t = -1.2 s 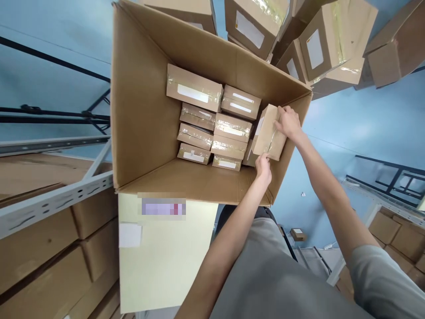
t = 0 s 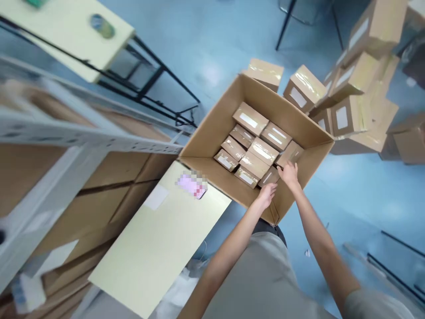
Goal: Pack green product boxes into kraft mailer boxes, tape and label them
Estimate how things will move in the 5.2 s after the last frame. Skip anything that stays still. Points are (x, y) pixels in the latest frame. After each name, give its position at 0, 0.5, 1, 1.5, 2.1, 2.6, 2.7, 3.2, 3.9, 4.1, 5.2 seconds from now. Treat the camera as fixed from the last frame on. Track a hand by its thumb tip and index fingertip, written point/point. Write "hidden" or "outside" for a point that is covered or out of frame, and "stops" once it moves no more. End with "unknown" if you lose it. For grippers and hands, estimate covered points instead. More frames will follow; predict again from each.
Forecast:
green and pink product box: hidden outside outside outside outside outside outside outside outside (95, 310) (118, 298)
left hand: (277, 183)/(276, 183) (202, 279)/(208, 259) outside outside outside outside outside outside outside outside outside
right hand: (279, 167)/(282, 162) (216, 240)/(220, 219) outside outside outside outside outside outside outside/(93, 315) (123, 312)/(99, 291) outside/(132, 297)

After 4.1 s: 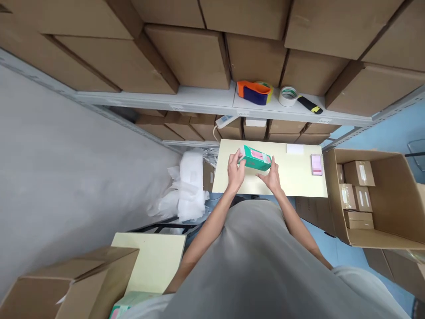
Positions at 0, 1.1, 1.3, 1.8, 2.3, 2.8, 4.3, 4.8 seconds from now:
green and pink product box: (256, 159) (264, 166) (261, 163) (254, 157) (246, 156) (254, 155) (247, 157) (248, 156)
left hand: (243, 160)/(244, 151) (266, 147)/(270, 138) (259, 139)/(262, 133) (244, 139)/(246, 138) (245, 143)/(241, 138) (247, 155)/(241, 148) (245, 174)/(240, 169) (250, 173)/(238, 167)
right hand: (257, 174)/(272, 155) (264, 175)/(266, 173) (262, 171)/(258, 171) (261, 162)/(252, 170) (253, 162)/(262, 146) (256, 159)/(263, 144) (252, 160)/(256, 149) (246, 160)/(258, 146)

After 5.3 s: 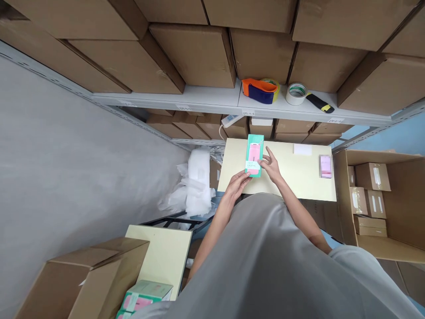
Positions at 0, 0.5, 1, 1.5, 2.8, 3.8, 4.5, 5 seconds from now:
green and pink product box: (254, 156) (253, 153) (255, 155) (250, 153) (251, 159) (255, 160) (243, 178) (259, 160)
left hand: (252, 172)/(250, 170) (254, 171)/(242, 165) (249, 174)/(248, 170) (250, 172)/(239, 165) (249, 177)/(242, 175) (238, 170)/(239, 176) (237, 167)/(242, 170) (247, 178)/(244, 177)
right hand: (257, 159)/(265, 145) (253, 159)/(268, 143) (258, 159)/(268, 144) (250, 150)/(267, 135) (261, 155)/(265, 139) (257, 154)/(263, 139) (248, 192)/(241, 188) (267, 149)/(270, 148)

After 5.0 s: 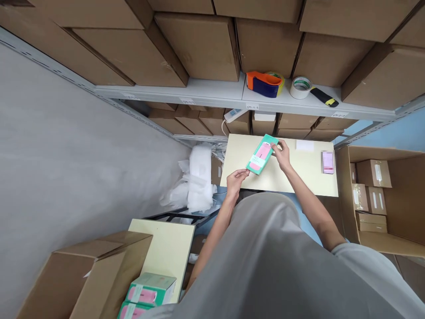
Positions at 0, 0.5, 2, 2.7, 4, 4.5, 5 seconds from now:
green and pink product box: (262, 154) (254, 162) (262, 151) (262, 152) (253, 154) (241, 155) (240, 153)
left hand: (250, 172)/(247, 171) (252, 154)/(245, 149) (262, 167)/(253, 162) (254, 167)/(252, 168) (238, 163)/(236, 162) (235, 167)/(229, 168) (234, 163)/(229, 164)
right hand: (270, 143)/(273, 142) (261, 162)/(259, 168) (271, 142)/(273, 135) (271, 142)/(272, 137) (264, 145)/(267, 145) (242, 140)/(246, 142) (239, 143)/(239, 139)

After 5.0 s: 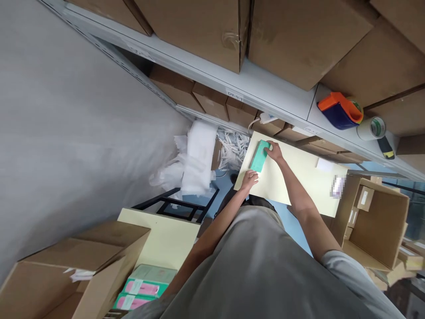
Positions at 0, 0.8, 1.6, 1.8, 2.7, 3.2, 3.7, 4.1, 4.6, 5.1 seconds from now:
unsealed kraft mailer box with white labels: hidden outside outside outside outside outside (178, 248) (288, 195) (299, 182) (306, 186)
left hand: (260, 174)/(253, 173) (240, 205)/(239, 208) outside outside outside outside outside (279, 232)/(273, 228) (287, 195)/(288, 188) (292, 186)/(294, 180)
right hand: (264, 149)/(264, 142) (247, 179)/(246, 171) outside outside outside outside (269, 300)/(273, 271) (321, 208)/(324, 195) (330, 207)/(327, 200) (342, 201)/(330, 195)

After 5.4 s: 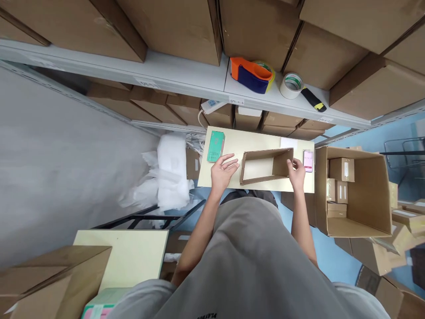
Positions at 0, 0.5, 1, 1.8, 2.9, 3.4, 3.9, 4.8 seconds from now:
unsealed kraft mailer box with white labels: (266, 166) (267, 166) (268, 166) (265, 166) (265, 166) (264, 167) (264, 167) (251, 163)
left hand: (241, 165)/(232, 156) (242, 158)/(235, 150) (243, 161)/(234, 149) (241, 158)/(233, 148) (237, 160)/(231, 150) (238, 161)/(231, 151) (238, 163)/(233, 153) (228, 162)/(228, 160)
right hand: (288, 158)/(289, 160) (288, 156)/(288, 158) (295, 158)/(292, 167) (294, 164)/(291, 172) (293, 162)/(291, 170) (293, 162)/(291, 170) (292, 161)/(290, 170) (274, 165)/(274, 163)

